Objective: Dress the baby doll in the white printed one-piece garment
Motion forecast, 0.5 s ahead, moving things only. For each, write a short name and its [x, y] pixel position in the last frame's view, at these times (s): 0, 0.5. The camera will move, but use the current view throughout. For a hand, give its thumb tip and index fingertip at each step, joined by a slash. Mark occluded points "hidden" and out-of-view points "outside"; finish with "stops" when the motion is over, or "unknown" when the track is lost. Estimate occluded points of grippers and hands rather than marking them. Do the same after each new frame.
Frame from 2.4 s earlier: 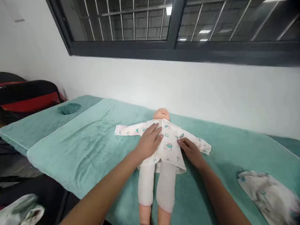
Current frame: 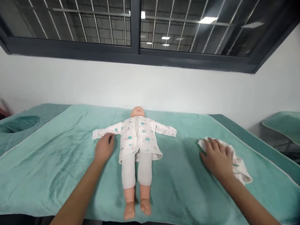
white printed baby pants: [232, 159] [176, 142]
left hand: [113, 137]/[115, 135] [124, 136]/[126, 134]
right hand: [204, 152]/[204, 142] [174, 133]/[174, 127]

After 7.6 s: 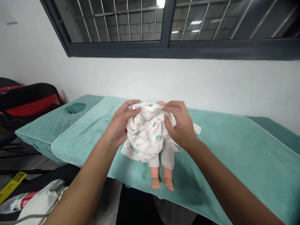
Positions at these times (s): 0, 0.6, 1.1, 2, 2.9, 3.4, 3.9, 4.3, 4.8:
white printed baby pants: [145, 133] [157, 127] [154, 123] [172, 143] [160, 135] [161, 143] [163, 138] [169, 145] [157, 193]
left hand: [143, 110]/[142, 103] [169, 118]/[166, 108] [157, 101]/[157, 102] [187, 137]/[184, 134] unknown
right hand: [166, 119]/[160, 112] [169, 111]/[168, 115] [181, 101]/[178, 106] [202, 96]/[190, 106] [181, 120]/[168, 116] [175, 148]/[163, 144] [180, 125]/[169, 122] [194, 128]/[173, 125] [176, 188]/[168, 182]

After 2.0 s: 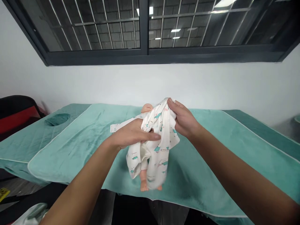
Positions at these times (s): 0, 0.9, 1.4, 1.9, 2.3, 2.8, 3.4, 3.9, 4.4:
white printed baby pants: [156, 142] [145, 137] [146, 144] [148, 139] [154, 145] [147, 195] [151, 186] [148, 162] [147, 159]
baby doll: [147, 109] [147, 109] [147, 109] [147, 109] [147, 109] [147, 109] [147, 109] [152, 137] [154, 135]
right hand: [169, 98]/[163, 107] [156, 121]/[146, 118] [150, 147]/[142, 144] [156, 125]/[148, 123] [166, 126]/[152, 125] [161, 185]/[155, 181] [165, 177]/[162, 173] [163, 151]/[162, 146] [164, 148]/[161, 144]

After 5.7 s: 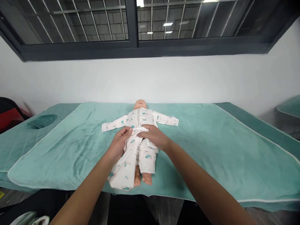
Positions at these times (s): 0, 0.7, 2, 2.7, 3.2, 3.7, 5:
white printed baby pants: [135, 155] [139, 157] [139, 155] [132, 185] [134, 178] [132, 163] [132, 161]
baby doll: [141, 125] [141, 125] [141, 125] [141, 125] [129, 138] [127, 138] [131, 134]
left hand: [134, 131]/[134, 133] [139, 144]/[140, 141] [131, 143]/[133, 139] [124, 179]/[128, 180] [123, 174]/[126, 172] [123, 151]/[123, 153] [125, 161]/[121, 159]
right hand: [136, 136]/[138, 136] [139, 135]/[135, 134] [133, 146]/[133, 147] [133, 171]/[136, 168] [132, 166]/[135, 164] [130, 163]/[129, 153] [137, 161]/[136, 158]

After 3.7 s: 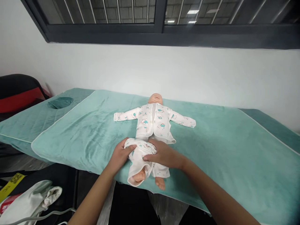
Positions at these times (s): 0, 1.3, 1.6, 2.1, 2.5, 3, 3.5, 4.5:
white printed baby pants: [145, 159] [144, 157] [144, 155] [150, 155] [150, 155] [150, 155] [151, 157] [152, 158]
left hand: [137, 144]/[135, 146] [137, 155]/[133, 152] [133, 149]/[133, 145] [136, 131]/[136, 130] [142, 127]/[142, 128] [129, 133]/[129, 131] [139, 142]/[137, 149] [145, 149]/[146, 147]
right hand: [143, 158]/[142, 147] [149, 157]/[148, 154] [150, 156]/[150, 153] [157, 136]/[157, 135] [170, 124]/[171, 127] [178, 140]/[178, 139] [166, 151]/[170, 152] [164, 153]/[168, 151]

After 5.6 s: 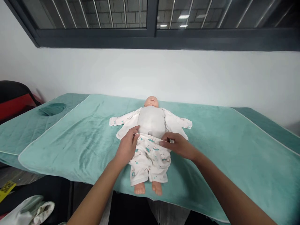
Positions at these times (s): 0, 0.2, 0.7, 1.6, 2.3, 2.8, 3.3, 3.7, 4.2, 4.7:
white printed baby pants: [150, 157] [149, 157] [149, 149] [150, 149] [152, 148] [152, 149] [152, 149] [152, 148] [152, 141] [151, 143]
left hand: [138, 134]/[139, 134] [138, 134]/[139, 135] [139, 121]/[138, 124] [138, 125]/[139, 125] [138, 132]/[137, 129] [137, 128]/[135, 126] [139, 125]/[139, 122] [142, 119]/[142, 120] [141, 115]/[141, 119] [139, 116]/[139, 117]
right hand: [161, 141]/[167, 146] [166, 143]/[169, 145] [164, 124]/[163, 125] [165, 123]/[165, 125] [165, 127]/[167, 128] [163, 127]/[166, 123] [167, 125]/[166, 122] [156, 122]/[157, 121] [155, 112]/[159, 116] [164, 121]/[167, 125]

